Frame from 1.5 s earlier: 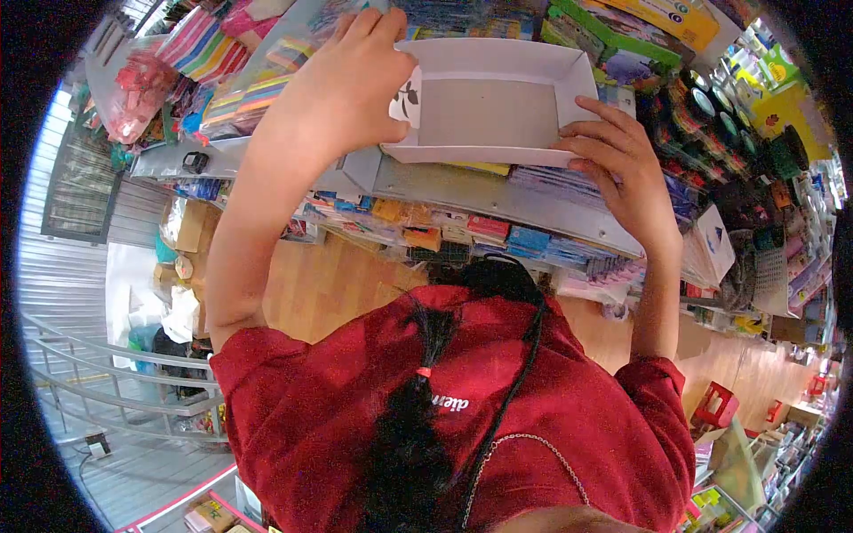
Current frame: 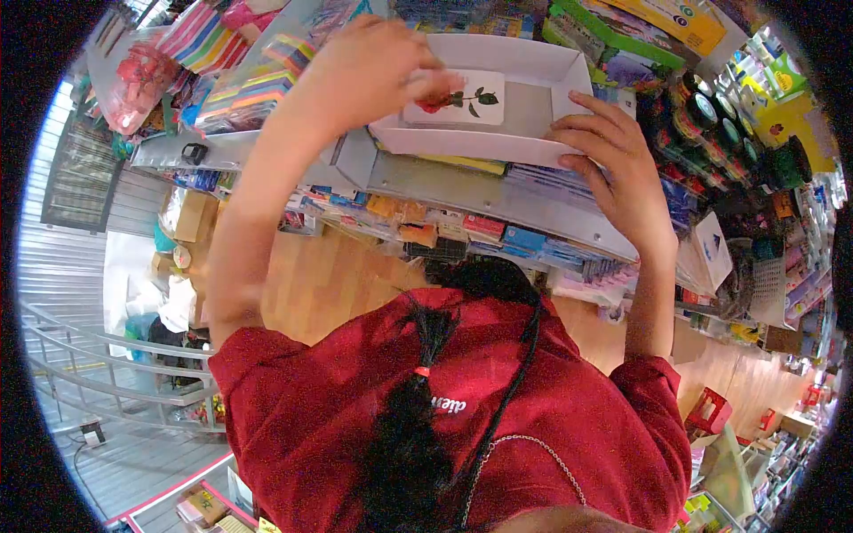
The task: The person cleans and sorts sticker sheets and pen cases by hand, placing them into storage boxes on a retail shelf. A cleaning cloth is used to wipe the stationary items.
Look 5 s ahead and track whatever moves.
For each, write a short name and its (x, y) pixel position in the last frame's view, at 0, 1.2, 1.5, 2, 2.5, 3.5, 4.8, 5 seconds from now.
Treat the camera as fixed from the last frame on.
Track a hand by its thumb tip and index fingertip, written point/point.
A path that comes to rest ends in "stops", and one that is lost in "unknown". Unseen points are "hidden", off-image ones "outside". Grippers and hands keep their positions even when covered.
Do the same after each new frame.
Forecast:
white open cardboard box: (482, 104) (476, 92) (474, 91) (484, 87) (484, 94) (511, 98) (483, 90) (485, 90)
white sticker pack with red rose: (454, 99) (446, 92) (441, 71) (396, 72) (393, 70) (433, 77) (387, 69) (383, 71)
white sticker pack with dark blue butterfly: (709, 248) hidden hidden hidden hidden (715, 248) (392, 64) (384, 65)
left hand: (432, 91)/(439, 66) (409, 136)/(398, 117) (409, 136)/(395, 112) (412, 127)/(375, 83) (407, 99)/(388, 63) (413, 100)/(400, 66) (422, 123)/(388, 67) (421, 121)/(386, 64)
right hand: (570, 159)/(560, 135) (482, 107)/(463, 72) (482, 92)/(483, 74) (401, 84)/(419, 68) (435, 69)/(440, 57) (738, 280)/(741, 267) (418, 68)/(427, 77) (410, 79)/(425, 82)

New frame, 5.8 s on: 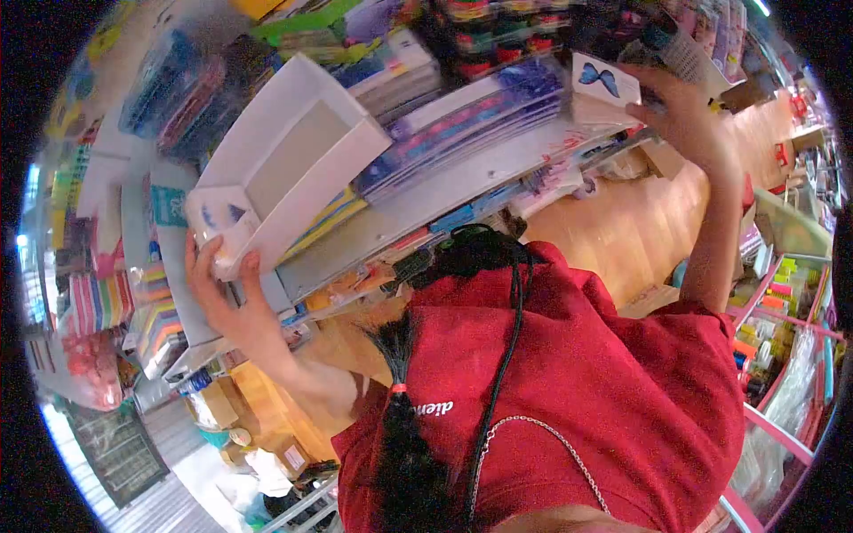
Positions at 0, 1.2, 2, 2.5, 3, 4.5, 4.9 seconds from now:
white open cardboard box: (287, 160) (271, 176) (280, 146) stops
white sticker pack with dark blue butterfly: (223, 217) (210, 242) hidden hidden hidden hidden hidden
white sticker pack with bright blue butterfly: (604, 81) (204, 161) (226, 205) stops
cream sticker pack with yellow and red spots: hidden hidden hidden (669, 107) (627, 95) stops
left hand: (251, 249)/(216, 238) (254, 248)/(196, 237) (249, 242)/(185, 231) (232, 258)/(198, 237) (275, 257)/(231, 205) (607, 112)/(612, 97) (608, 111)/(613, 96)
right hand: (632, 100)/(625, 63) (208, 152)/(247, 129) unknown

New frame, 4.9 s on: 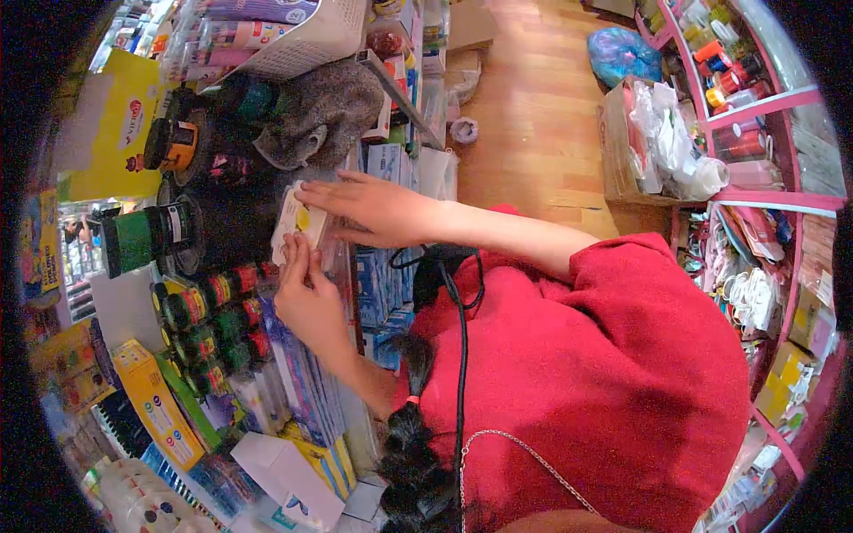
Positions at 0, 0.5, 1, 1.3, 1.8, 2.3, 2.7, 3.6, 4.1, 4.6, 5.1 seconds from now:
cream sticker pack with yellow and red spots: (299, 224) (303, 223) (305, 223) (307, 218) (304, 218) (300, 216) (300, 217) (299, 215) (295, 219) (287, 244) (288, 252)
left hand: (312, 256)/(299, 236) (316, 253)/(299, 237) (319, 248)/(298, 235) (311, 217)/(297, 241) (300, 210)/(293, 242) (294, 213)/(292, 243) (292, 213)/(291, 243) (291, 209)/(292, 236) (290, 216)/(287, 238) (341, 318)/(325, 302) (369, 438)/(361, 428)
right hand: (339, 235)/(303, 196) (344, 222)/(318, 184) (344, 222)/(318, 194) (348, 221)/(318, 190) (347, 219)/(319, 190) (344, 214)/(316, 186) (345, 215)/(316, 187) (346, 217)/(316, 187) (343, 218)/(315, 185) (330, 239)/(290, 211) (322, 230)/(297, 227)

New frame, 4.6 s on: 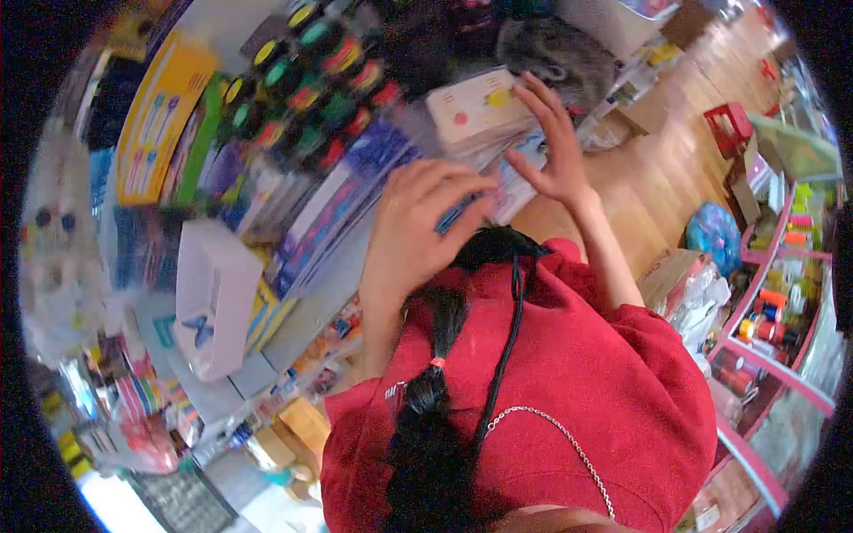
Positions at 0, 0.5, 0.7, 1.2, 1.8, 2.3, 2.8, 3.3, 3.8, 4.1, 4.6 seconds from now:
white open cardboard box: (216, 296) (216, 296) (216, 296) (216, 296) (216, 296) (207, 325) (200, 320) (206, 317) (202, 329) (204, 317) (206, 318)
cream sticker pack with yellow and red spots: (477, 108) (466, 113) (465, 110) (472, 103) (188, 375) (175, 349) (180, 356) (192, 345) (191, 359) (195, 350) (197, 347)
left hand: (485, 206)/(484, 180) (388, 330)/(389, 314) (351, 365)/(351, 354) (252, 439)/(256, 428) (223, 386)/(192, 385) (217, 381)/(196, 377) (217, 376)/(196, 372) (216, 372)/(199, 371) (213, 369)/(198, 362) stops
right hand: (511, 142)/(516, 93) (509, 130)/(493, 106) (505, 123)/(493, 104) (524, 135)/(526, 110) (182, 385)/(191, 361) (152, 356)/(159, 328) (146, 352)/(154, 333) (176, 345)/(182, 331) (201, 366)/(180, 348) (468, 148)/(443, 103) (511, 133)/(485, 105)

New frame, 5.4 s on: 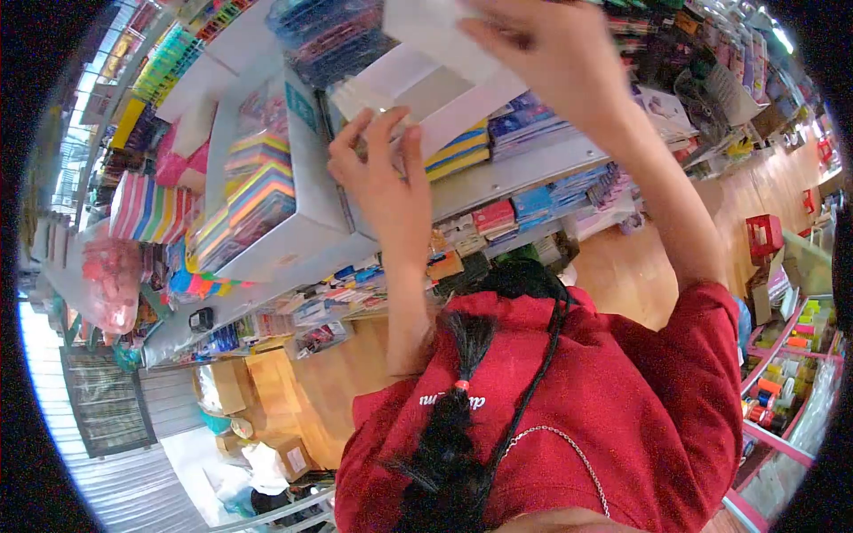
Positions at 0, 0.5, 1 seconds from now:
white sticker pack with green leaves: (440, 29) (388, 72) (386, 104)
left hand: (416, 132)/(402, 114) (414, 135)/(397, 116) (416, 129)/(371, 105)
right hand: (488, 30)/(485, 17) (395, 79)/(411, 62) (394, 90)/(404, 83)

